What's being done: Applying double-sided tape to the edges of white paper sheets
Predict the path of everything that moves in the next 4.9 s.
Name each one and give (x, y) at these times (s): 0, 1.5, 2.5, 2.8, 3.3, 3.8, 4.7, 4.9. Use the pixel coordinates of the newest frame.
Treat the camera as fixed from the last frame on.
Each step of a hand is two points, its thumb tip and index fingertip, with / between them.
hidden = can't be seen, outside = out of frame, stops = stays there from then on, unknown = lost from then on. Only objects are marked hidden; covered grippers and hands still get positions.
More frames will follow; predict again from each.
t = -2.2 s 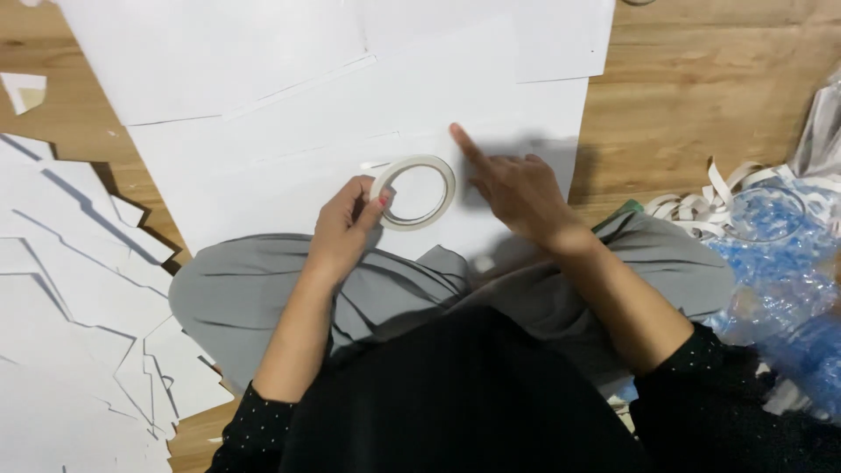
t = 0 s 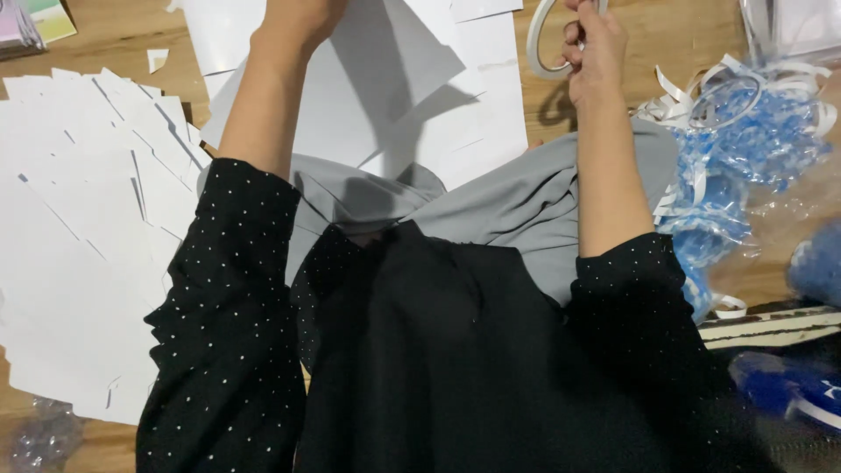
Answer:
white double-sided tape roll: (562, 33) (499, 90) (492, 107) (497, 109) (509, 113) (479, 130) (432, 137) (435, 135)
white die-cut paper sheet: hidden (363, 89) (352, 86) (345, 78) stops
right hand: (581, 3)/(571, 5) (498, 64)/(498, 55) (480, 88)/(480, 77) (487, 78)/(483, 71) (481, 89)/(479, 88) (440, 112)/(449, 114) (405, 106)/(408, 114) (405, 101)/(410, 108)

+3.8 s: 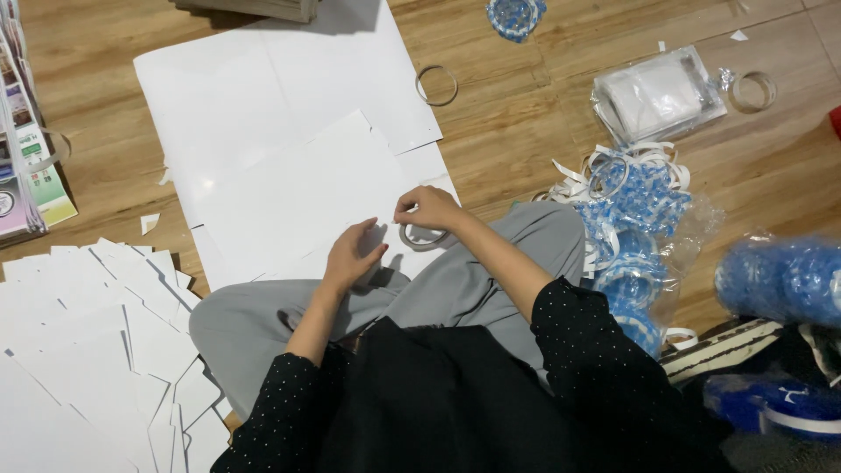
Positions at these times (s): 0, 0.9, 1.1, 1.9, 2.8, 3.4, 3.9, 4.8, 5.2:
white double-sided tape roll: (424, 227) (388, 239) (390, 237) (392, 240) (405, 253) (408, 250) (406, 250) (417, 225) (394, 227)
left hand: (384, 247)/(376, 222) (362, 229)/(358, 230) (360, 228)/(358, 229) (357, 231)/(356, 233) (365, 241)/(362, 243) (364, 241)/(362, 245) (363, 242)/(361, 245) (340, 243)/(327, 222) (330, 237)/(328, 229)
right hand: (390, 220)/(398, 219) (361, 219)/(365, 225) (360, 216)/(365, 220) (363, 226)/(367, 220) (372, 239)/(380, 235) (372, 231)/(382, 232) (376, 225)/(380, 226) (415, 191)/(405, 179) (375, 205)/(381, 208)

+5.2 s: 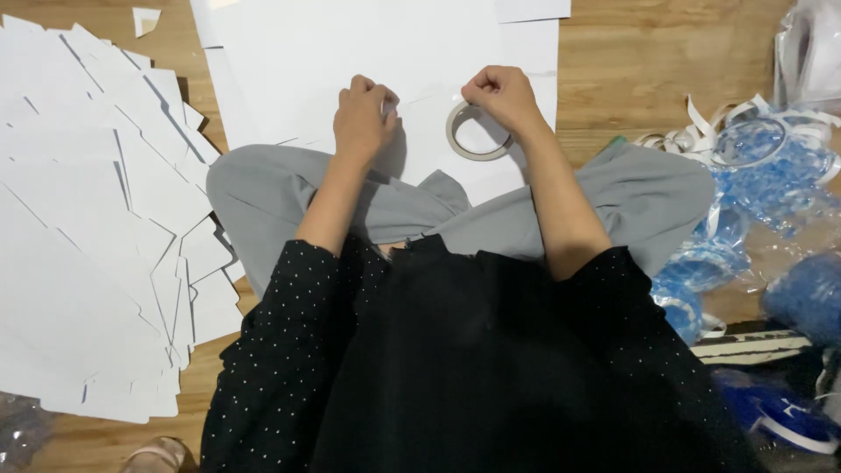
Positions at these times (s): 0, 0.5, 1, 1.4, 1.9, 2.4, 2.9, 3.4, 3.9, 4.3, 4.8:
white double-sided tape roll: (480, 130) (443, 127) (443, 130) (443, 131) (445, 133) (484, 114) (546, 97) (545, 101) (538, 101) stops
left hand: (392, 115)/(392, 103) (393, 101)/(396, 99) (391, 102)/(395, 98) (396, 101)/(394, 99) (405, 102)/(396, 98) stops
right hand: (466, 92)/(473, 99) (426, 92)/(427, 97) (427, 94)/(428, 98) (427, 95)/(430, 99) (432, 95)/(430, 100) (449, 92)/(461, 85) (517, 71)/(522, 68) stops

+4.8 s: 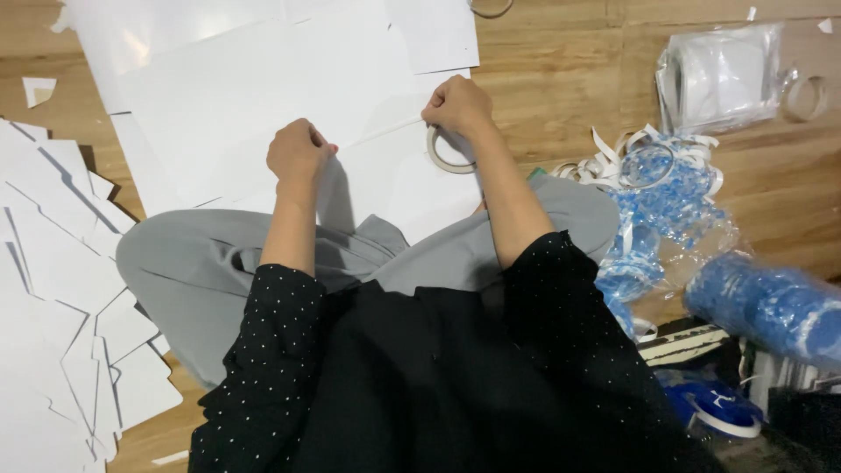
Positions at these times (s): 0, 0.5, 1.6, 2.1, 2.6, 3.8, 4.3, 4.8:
white double-sided tape roll: (456, 145) (455, 141) (459, 141) (471, 92) (450, 193) (457, 191) (477, 183) (468, 178)
white die-cut paper sheet: (273, 97) (273, 97) (273, 97) (273, 97) (273, 97) (286, 80) outside outside
left hand: (332, 151)/(321, 146) (329, 150)/(321, 145) (421, 162)/(417, 113) (430, 162)/(419, 115) (396, 162)/(369, 114) (300, 160)/(324, 115) outside (24, 312)/outside
right hand: (433, 114)/(436, 115) (437, 112)/(438, 115) (432, 103)/(434, 108) (431, 100)/(424, 109) (420, 147)/(438, 101) (421, 172)/(422, 122) (454, 119)/(458, 134) (446, 128)/(454, 137)

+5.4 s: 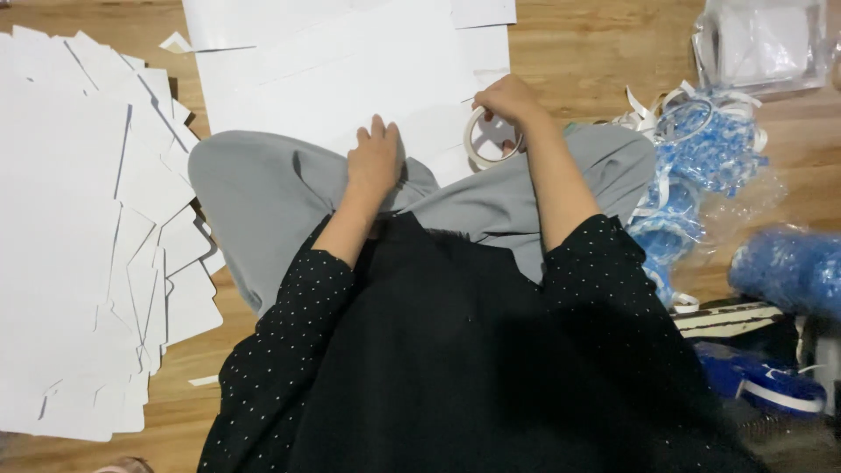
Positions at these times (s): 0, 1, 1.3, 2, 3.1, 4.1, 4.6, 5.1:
white double-sided tape roll: (494, 137) (484, 95) (480, 84) (432, 131) (437, 124) (483, 97) (504, 106) (507, 108)
white die-cut paper sheet: (355, 79) (340, 38) (340, 65) stops
left hand: (389, 159)/(389, 125) (363, 130)/(364, 73) (372, 128)/(360, 86) (382, 111)/(384, 107) (381, 113)/(385, 109) (391, 112)/(387, 111) stops
right hand: (475, 103)/(481, 116) (467, 46)/(483, 30) (490, 57)/(490, 49) (404, 106)/(408, 111) (407, 104)/(409, 108) (445, 86)/(457, 82) (477, 87)/(478, 86) (486, 85)/(487, 85)

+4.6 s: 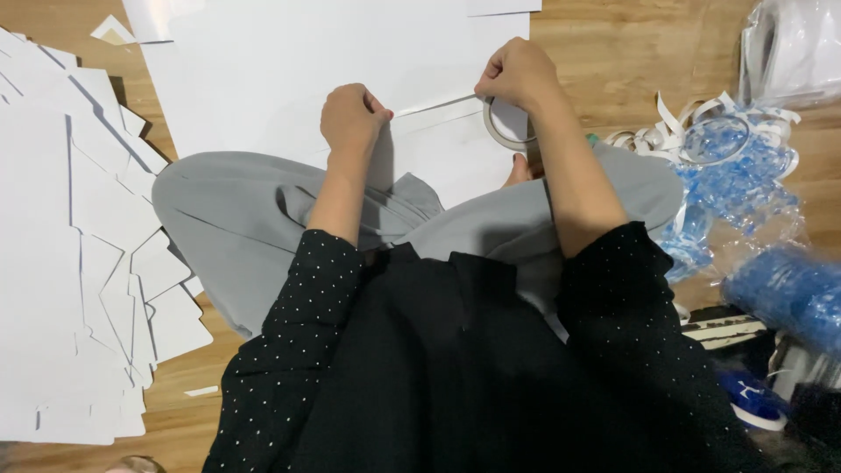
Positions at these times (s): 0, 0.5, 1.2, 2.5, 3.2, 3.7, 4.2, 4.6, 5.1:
white double-sided tape roll: (515, 120) (518, 120) (525, 117) (500, 111) (501, 98) (505, 120) (490, 146) (486, 151) (487, 153)
left hand: (380, 118)/(376, 118) (382, 117)/(374, 117) (385, 115)/(374, 116) (472, 149)/(467, 93) (468, 154)/(462, 101) (476, 161)/(468, 95) (453, 171)/(419, 99) (435, 176)/(383, 120) (430, 178)/(382, 120)
right hand: (485, 93)/(487, 93) (495, 87)/(496, 88) (497, 80)/(496, 81) (463, 80)/(459, 76) (448, 88)/(449, 87) (464, 69)/(483, 56) (445, 117)/(448, 106) (446, 125)/(439, 107) (444, 141)/(436, 120)

